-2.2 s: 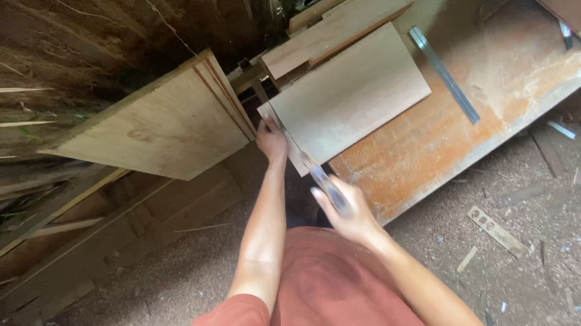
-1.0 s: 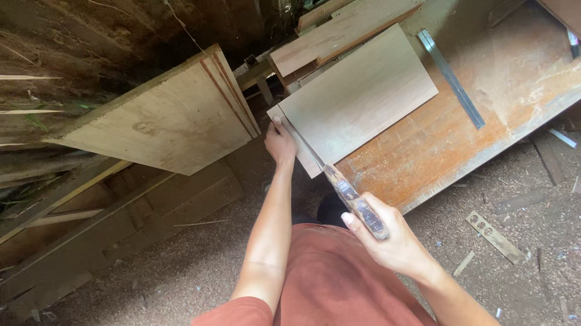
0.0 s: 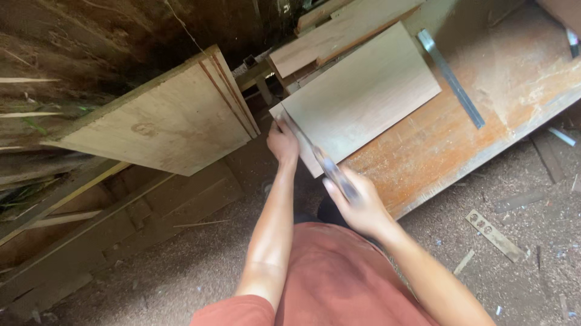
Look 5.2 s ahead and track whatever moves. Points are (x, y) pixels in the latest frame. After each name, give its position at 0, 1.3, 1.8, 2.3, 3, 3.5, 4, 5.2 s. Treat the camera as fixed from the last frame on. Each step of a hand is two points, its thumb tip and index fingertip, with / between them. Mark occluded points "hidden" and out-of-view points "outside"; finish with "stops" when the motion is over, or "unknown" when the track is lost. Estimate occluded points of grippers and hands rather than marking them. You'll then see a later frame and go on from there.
hand saw with worn wooden handle: (321, 158) (343, 182) stops
left hand: (280, 117)/(285, 123) (274, 137)/(282, 143) (285, 128)/(268, 122) (291, 132)/(266, 114) (293, 128)/(271, 114) (299, 136)/(275, 111) (298, 136)/(270, 114) (271, 108)/(271, 117)
right hand: (328, 185)/(332, 186) (358, 224)/(364, 224) (357, 225)/(366, 227) stops

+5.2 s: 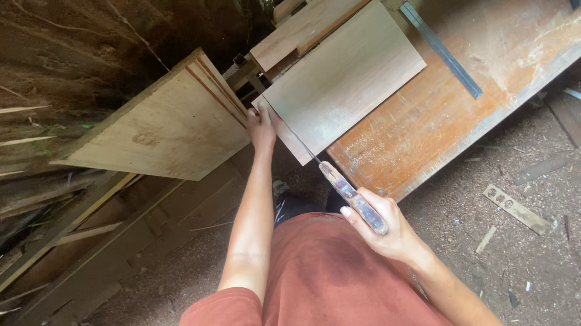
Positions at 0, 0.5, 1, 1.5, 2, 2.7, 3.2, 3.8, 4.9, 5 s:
hand saw with worn wooden handle: (326, 168) (305, 147) (322, 169) (322, 165) (303, 146) (314, 159) (296, 134) (293, 129) (316, 167) (298, 140)
right hand: (345, 212)/(357, 215) (314, 179)/(326, 181) (340, 211)/(350, 213) (340, 208)/(350, 211) (308, 170)/(320, 175) (326, 193)/(336, 195) (305, 160)/(312, 163) (303, 155)/(309, 159) (328, 198)/(338, 202) (308, 165)/(316, 168)

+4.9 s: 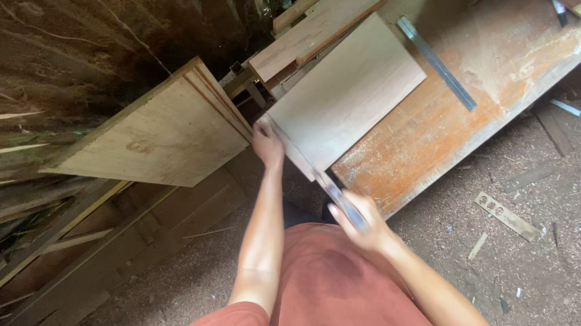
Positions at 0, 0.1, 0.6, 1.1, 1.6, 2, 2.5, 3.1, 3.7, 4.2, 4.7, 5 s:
hand saw with worn wooden handle: (321, 177) (303, 151) (325, 183) (324, 186) (325, 173) (331, 191) (289, 136) (296, 137) (308, 155) (337, 199) (318, 169) (333, 183)
left hand: (263, 118)/(265, 120) (263, 118)/(268, 122) (258, 120)/(263, 125) (255, 118)/(259, 121) (276, 127)/(278, 131) (270, 123)/(280, 136) (270, 124)/(281, 134) (279, 129)/(288, 139) (276, 125)/(281, 128) (270, 128)/(276, 132) (273, 121)/(279, 128) (272, 122)/(279, 128)
right hand: (334, 209)/(344, 213) (313, 176)/(321, 179) (344, 222)/(355, 226) (344, 228)/(353, 232) (344, 219)/(354, 223) (350, 240)/(362, 245) (296, 159)/(302, 163) (307, 166)/(310, 169) (317, 181)/(323, 182) (354, 238)/(354, 232) (324, 196)/(325, 194) (356, 230)/(362, 230)

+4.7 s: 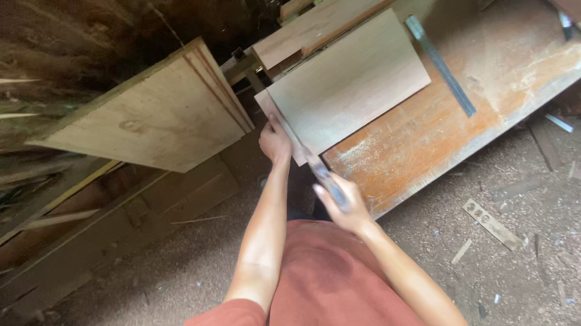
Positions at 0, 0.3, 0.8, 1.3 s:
hand saw with worn wooden handle: (315, 163) (330, 177) (331, 179) (311, 150)
right hand: (319, 191)/(321, 189) (350, 224)/(356, 225) (349, 231)/(360, 234) (319, 179)/(327, 184)

